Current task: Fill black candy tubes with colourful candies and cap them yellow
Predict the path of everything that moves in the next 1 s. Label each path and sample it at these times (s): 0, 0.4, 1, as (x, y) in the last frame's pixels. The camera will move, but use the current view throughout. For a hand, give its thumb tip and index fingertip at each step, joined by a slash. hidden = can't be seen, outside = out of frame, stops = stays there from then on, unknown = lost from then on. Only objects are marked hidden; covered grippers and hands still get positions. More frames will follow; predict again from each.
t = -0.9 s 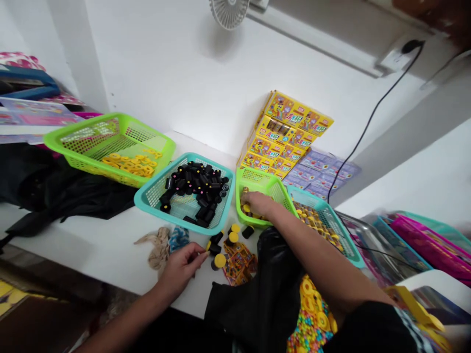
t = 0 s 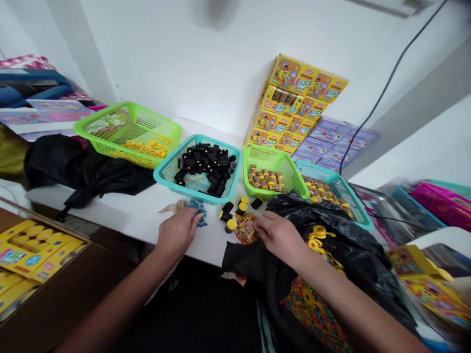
left hand: (201, 215)/(200, 217) (231, 247)/(227, 251) (232, 241)/(228, 247)
right hand: (260, 227)/(255, 230) (246, 224)/(247, 220) (248, 218)/(249, 217)

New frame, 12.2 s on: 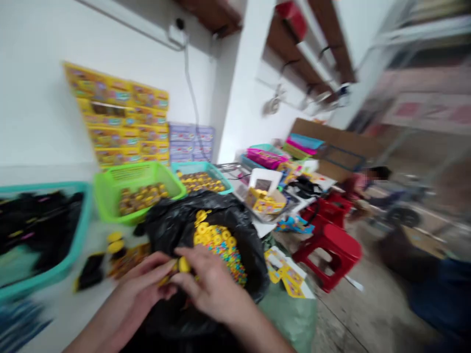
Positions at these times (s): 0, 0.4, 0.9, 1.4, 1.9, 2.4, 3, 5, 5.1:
black candy tube with yellow cap: (181, 266) (181, 264) (177, 266) (176, 259) (175, 254) (175, 257) (174, 260) hidden hidden
colourful printed label sleeve: (166, 277) (165, 281) (170, 270) (174, 257) (174, 252) (174, 253) (172, 256) hidden hidden
left hand: (173, 263)/(171, 265) (169, 263)/(168, 273) (167, 257)/(172, 262) (171, 242)/(177, 250) (174, 246)/(179, 245) (175, 250)/(180, 255) (177, 253)/(182, 261) (162, 185)/(161, 182) (164, 189)/(164, 186)
right hand: (172, 281)/(172, 255) (178, 272)/(175, 256) (173, 275)/(173, 258) (178, 270)/(174, 247) (177, 268)/(177, 247) (181, 268)/(171, 255) (183, 270)/(174, 265) unknown

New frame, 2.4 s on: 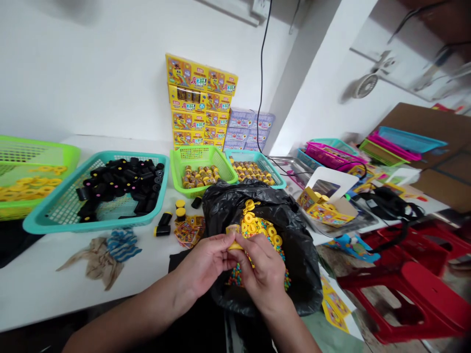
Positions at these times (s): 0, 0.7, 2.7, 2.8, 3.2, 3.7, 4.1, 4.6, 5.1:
left hand: (236, 232)/(238, 238) (238, 236)/(240, 244) (220, 167)/(219, 165) (221, 172)/(221, 169) (219, 163)/(216, 167) (137, 244)/(125, 250) (132, 242)/(132, 236) (186, 237)/(185, 237) (181, 235)/(184, 241)
right hand: (238, 250)/(232, 236) (241, 253)/(234, 246) unknown

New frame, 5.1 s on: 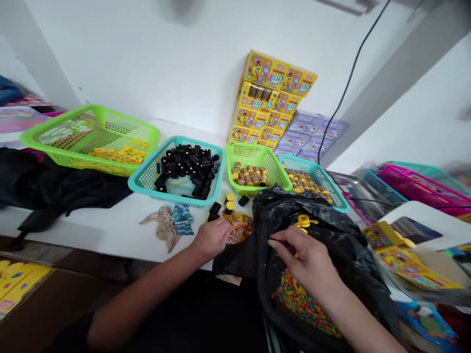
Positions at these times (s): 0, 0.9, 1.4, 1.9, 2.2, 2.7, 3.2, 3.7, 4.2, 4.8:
black candy tube with yellow cap: (213, 218) (212, 212) (215, 213) (226, 228) (226, 226) (224, 226) (230, 226) (237, 223) (229, 228) (231, 229)
colourful printed label sleeve: hidden (199, 225) (191, 229) (219, 239) (223, 240) (226, 246) (225, 250) (227, 241) (228, 242) (225, 247)
left hand: (230, 229)/(230, 234) (201, 226)/(195, 237) (197, 232)/(185, 236) (223, 245)/(213, 243) (226, 247)/(217, 243) (230, 248)/(231, 239) (229, 244)/(232, 241) (229, 246)/(230, 239) (231, 246)/(229, 240) (226, 245)/(229, 239)
right hand: (271, 241)/(270, 242) (213, 221)/(213, 217) (215, 224)/(215, 214) (221, 233)/(227, 219) (219, 228)/(230, 216) (213, 229)/(231, 219) (221, 227)/(238, 219) (233, 217)/(247, 214) (224, 224)/(243, 221) (225, 228)/(242, 227)

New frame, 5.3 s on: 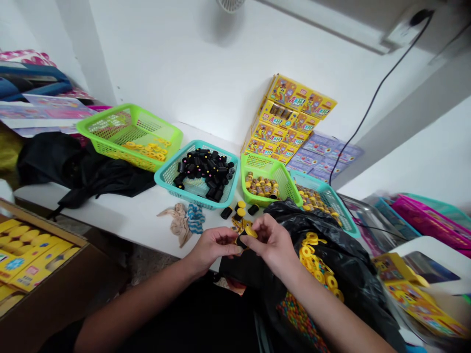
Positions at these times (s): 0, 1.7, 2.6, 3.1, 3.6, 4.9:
black candy tube with yellow cap: (247, 236) hidden (289, 266) (277, 255) (274, 252) (269, 252)
colourful printed label sleeve: (240, 243) hidden (281, 254) (277, 250) (273, 247) (269, 249)

